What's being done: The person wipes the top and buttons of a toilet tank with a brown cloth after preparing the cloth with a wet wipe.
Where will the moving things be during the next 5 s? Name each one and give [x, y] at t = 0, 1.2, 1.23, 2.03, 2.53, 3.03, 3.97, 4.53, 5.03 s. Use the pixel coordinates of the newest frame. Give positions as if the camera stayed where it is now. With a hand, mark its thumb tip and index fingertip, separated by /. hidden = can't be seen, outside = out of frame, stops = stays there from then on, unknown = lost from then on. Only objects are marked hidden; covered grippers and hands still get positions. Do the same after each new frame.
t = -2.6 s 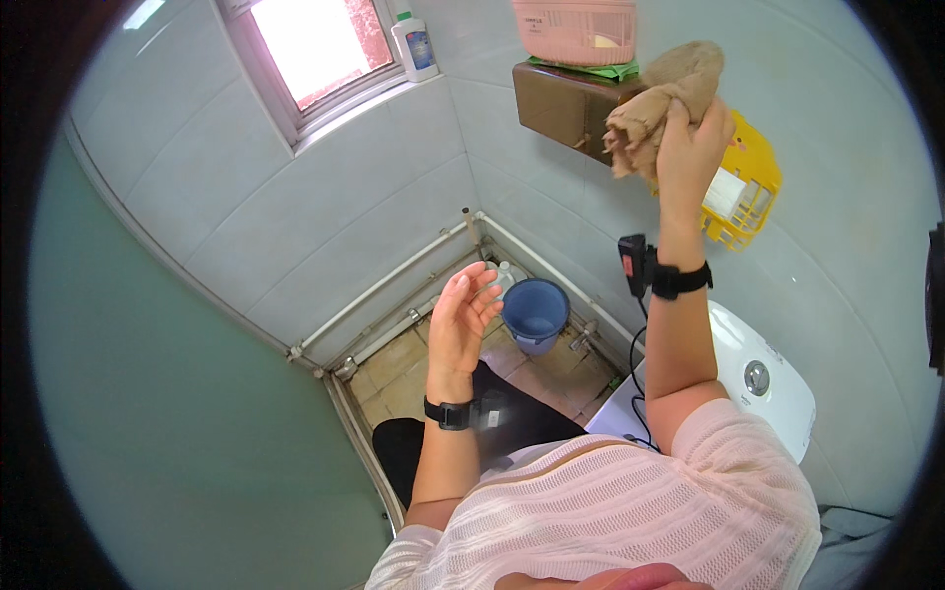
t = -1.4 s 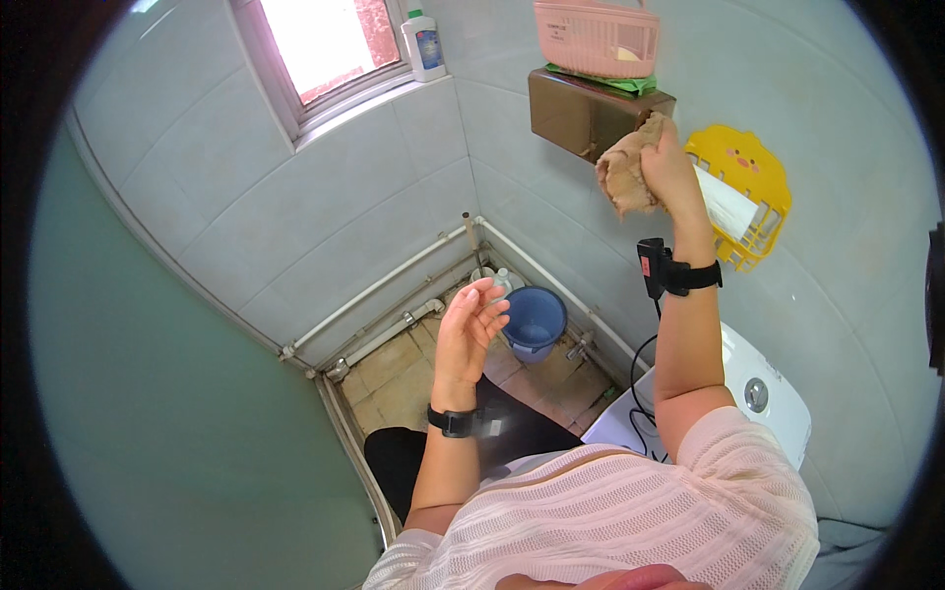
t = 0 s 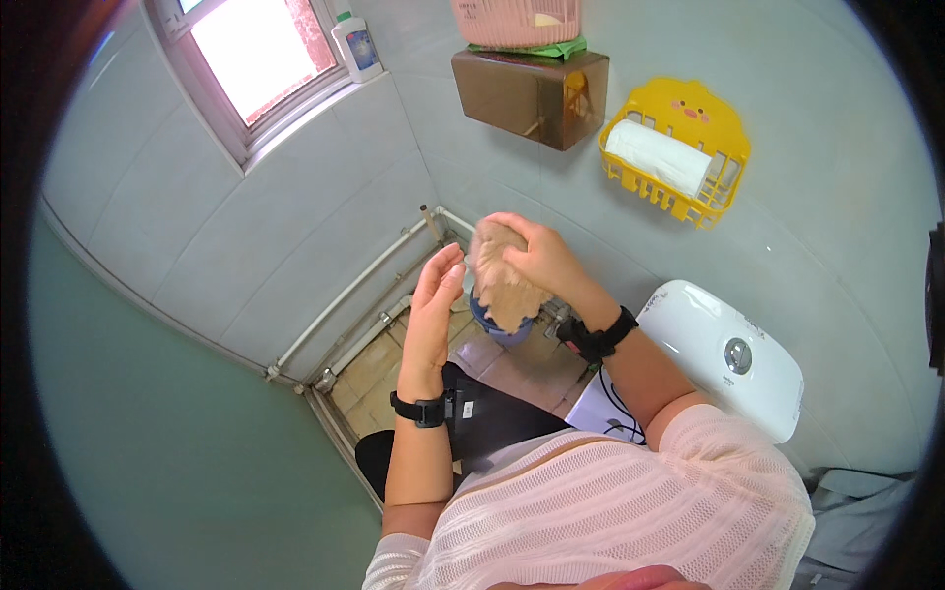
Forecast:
brown cloth: [502, 277] [740, 296] [745, 284] [688, 138] [708, 189] [702, 170] [656, 153] [699, 181] [729, 179]
white toilet paper roll: [659, 156] [680, 164] [680, 163] [544, 146] [552, 170] [558, 190] [563, 182] [560, 179] [550, 155]
left hand: [455, 267]/[456, 248] [672, 195]/[679, 143] [671, 195]/[676, 143] [521, 148]/[531, 136] unknown
right hand: [510, 247]/[494, 220] [787, 285]/[774, 246] [792, 274]/[784, 237] [701, 165]/[682, 159] [715, 169]/[680, 168] [695, 147]/[664, 131] [672, 131]/[632, 126] [720, 174]/[684, 175] [740, 172]/[707, 154]

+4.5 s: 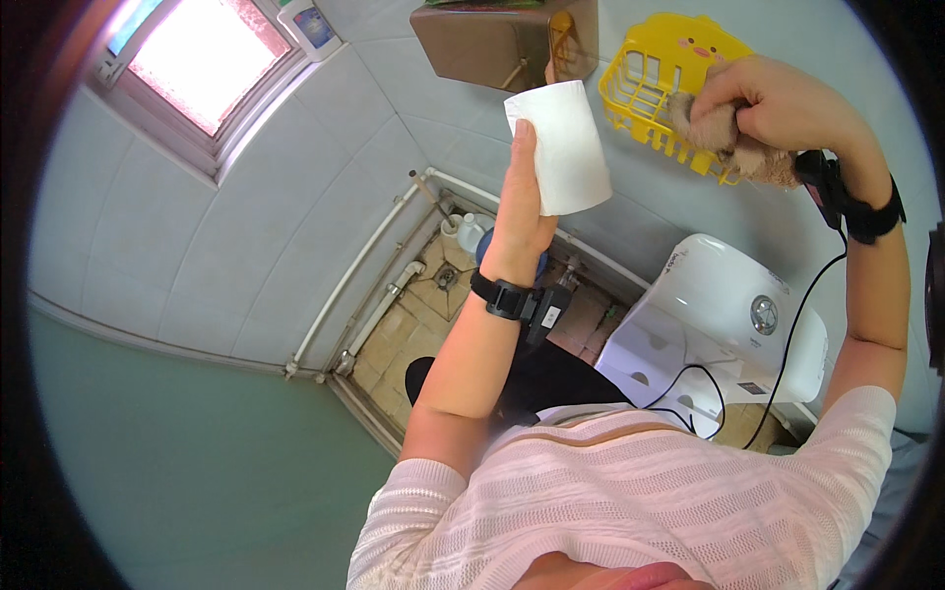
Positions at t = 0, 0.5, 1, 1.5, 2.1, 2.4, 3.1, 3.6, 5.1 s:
brown cloth: [721, 133] [756, 132] [687, 125] [660, 119] [716, 73] [711, 49] [754, 228] [754, 233] [823, 128]
white toilet paper roll: [561, 147] [541, 130] [566, 154] [577, 149] [581, 112] [605, 117] [610, 125] [600, 117] [684, 112]
left hand: [519, 121]/[561, 109] [510, 111]/[527, 96] [551, 137]/[555, 124] [563, 130]/[563, 117] [599, 135]/[536, 84] [625, 150]/[559, 87] [624, 149]/[570, 97] [617, 138]/[556, 90] [671, 124]/[657, 71]
right hand: [745, 126]/[703, 125] [769, 125]/[729, 103] [692, 139]/[655, 124] [682, 137]/[643, 115] [746, 89]/[719, 60] [738, 72]/[707, 38] [743, 180]/[745, 169] [744, 182]/[742, 175] [845, 109]/[840, 86]

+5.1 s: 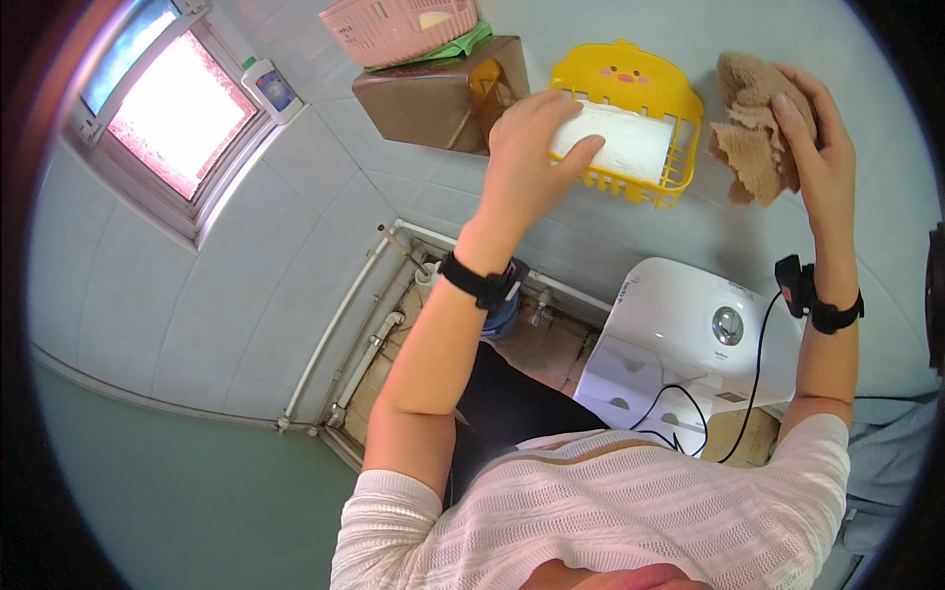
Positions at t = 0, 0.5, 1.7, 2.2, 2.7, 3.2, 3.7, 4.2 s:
brown cloth: [756, 125] [648, 76] [705, 190] [696, 217] [626, 220] [606, 225] [601, 221] [562, 199]
left hand: [601, 156]/[583, 105] [580, 178]/[579, 122] [587, 174]/[586, 121] [586, 173]/[579, 118] [578, 163]/[552, 113] [545, 150]/[532, 116] [507, 156]/[526, 131] [465, 197]/[487, 177]
right hand: [777, 99]/[770, 75] [678, 91]/[651, 64] [712, 181]/[717, 144] [700, 202]/[712, 170] [668, 211]/[635, 207] [648, 203]/[617, 192] [635, 194]/[607, 188] [595, 180]/[564, 171]

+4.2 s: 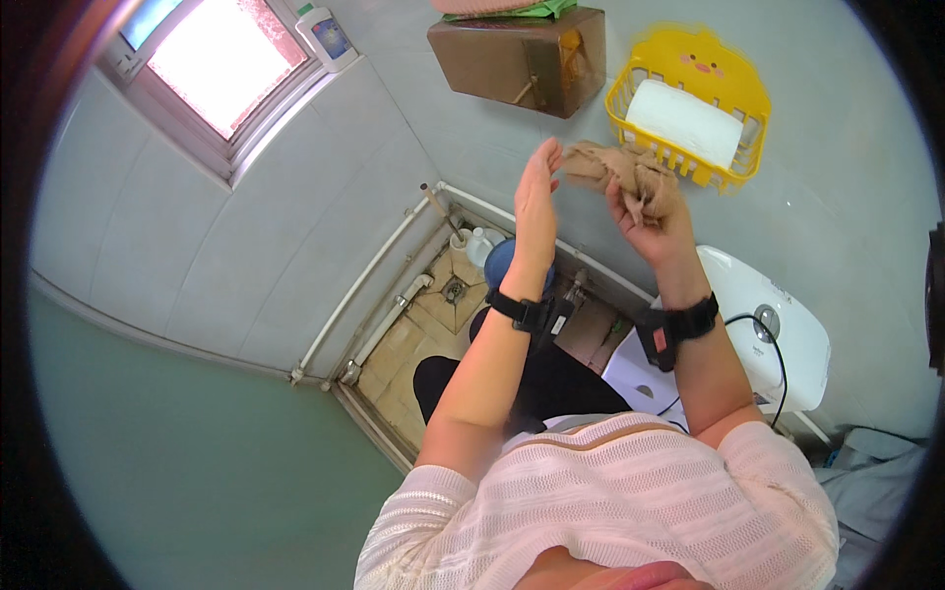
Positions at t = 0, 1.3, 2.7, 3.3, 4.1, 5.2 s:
brown cloth: [623, 174] [604, 138] [723, 207] [742, 179] [662, 241] [596, 111]
left hand: [533, 155]/[552, 141] [535, 194]/[555, 191] [632, 149]/[603, 107] [659, 169]/[614, 102] [649, 177]/[606, 125] [600, 106]/[601, 92]
right hand: [657, 161]/[628, 147] [644, 135]/[613, 113] [758, 209]/[745, 195] [746, 191]/[748, 162] [684, 221]/[676, 200] [732, 183]/[735, 148]

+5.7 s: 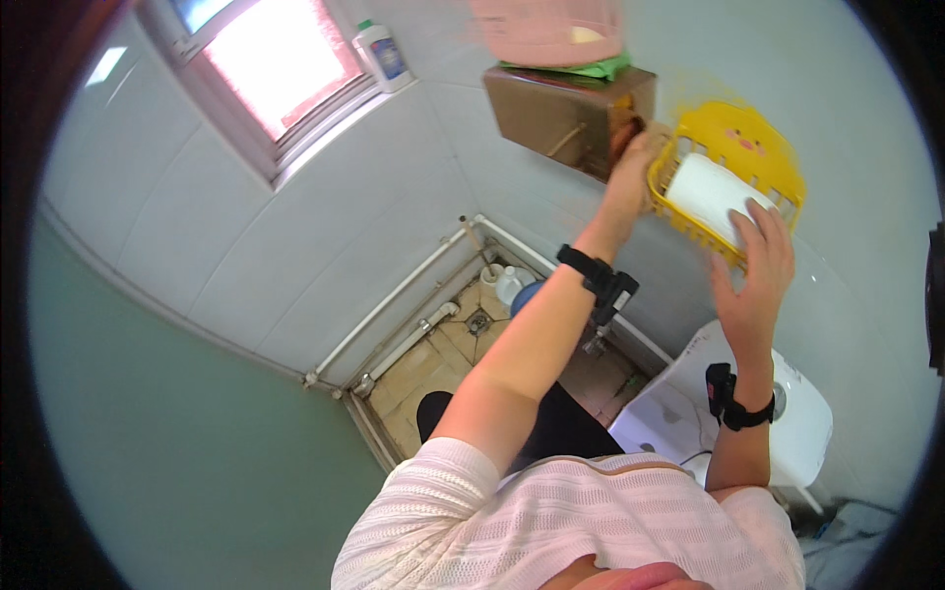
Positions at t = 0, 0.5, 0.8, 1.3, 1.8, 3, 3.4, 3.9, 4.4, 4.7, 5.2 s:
brown cloth: [650, 184] [651, 226] [660, 288] [614, 216] [517, 104] [527, 168] [624, 238] [618, 298] [636, 315] [657, 339] [627, 352]
left hand: [651, 139]/[665, 130] [635, 202]/[651, 191] [634, 252]/[647, 246] [600, 199]/[604, 190] [550, 119]/[531, 111] [506, 155]/[503, 136] [597, 224]/[612, 196] [606, 285]/[619, 244] [606, 290]/[588, 251] [586, 274]/[570, 255] [618, 332]/[624, 319]

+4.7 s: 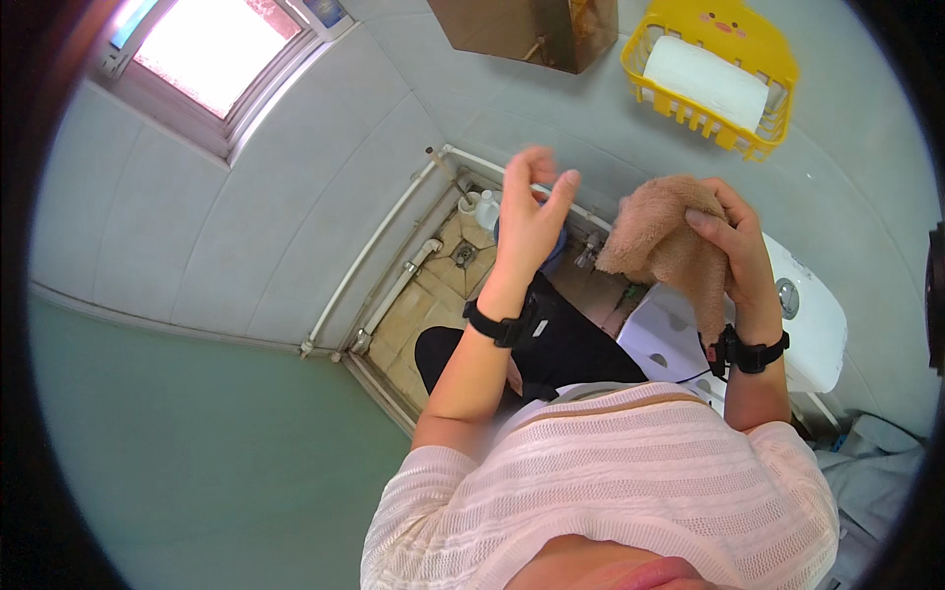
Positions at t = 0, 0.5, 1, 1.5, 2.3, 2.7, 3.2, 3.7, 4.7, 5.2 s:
brown cloth: [664, 236] [633, 254] [744, 226] [779, 228] [783, 262] [826, 326] [672, 332] [872, 302] [810, 280] [809, 278]
left hand: [576, 175]/[555, 157] [620, 231]/[624, 220] [630, 209]/[614, 164] [663, 195]/[655, 144] [684, 269]/[679, 240] [684, 273]/[677, 233] [662, 271]/[677, 240] [685, 295]/[715, 276] [724, 309]/[750, 301] [714, 305]/[736, 298]
right hand: [692, 213]/[686, 194] [644, 236]/[643, 214] [774, 215]/[770, 191] [813, 214]/[818, 183] [792, 301]/[787, 270] [818, 366]/[825, 336] [706, 351]/[689, 319] [877, 312]/[889, 291] [817, 282]/[823, 259] [816, 281]/[822, 259]

